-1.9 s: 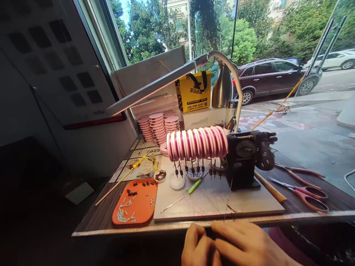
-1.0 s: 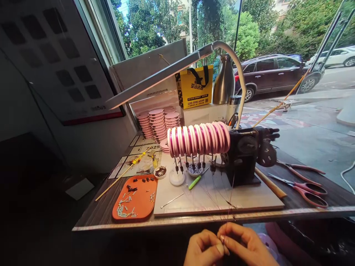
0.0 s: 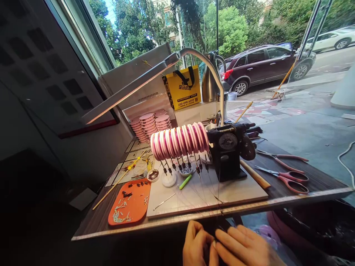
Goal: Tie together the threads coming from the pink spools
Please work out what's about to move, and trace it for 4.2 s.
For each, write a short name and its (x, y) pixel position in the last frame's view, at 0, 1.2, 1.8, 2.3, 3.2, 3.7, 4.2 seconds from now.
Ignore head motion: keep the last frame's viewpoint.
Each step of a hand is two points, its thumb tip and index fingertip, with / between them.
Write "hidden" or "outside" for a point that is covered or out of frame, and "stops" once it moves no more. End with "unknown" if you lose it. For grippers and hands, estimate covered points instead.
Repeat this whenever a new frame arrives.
thin pink thread strands: (219, 216) (198, 199) (200, 212) (199, 206) (193, 218) (194, 225) (200, 202)
left hand: (212, 239)/(215, 252) (195, 237)/(195, 244) (194, 244)/(195, 243) (193, 241)/(194, 249) (187, 223)/(197, 235) (196, 234)/(195, 240) (195, 233)/(193, 243)

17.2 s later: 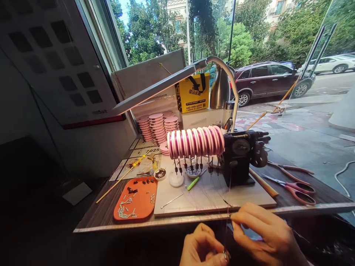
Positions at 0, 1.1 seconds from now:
left hand: (228, 260)/(224, 254) (185, 238)/(176, 242)
right hand: (236, 219)/(234, 231) (181, 208)/(173, 209)

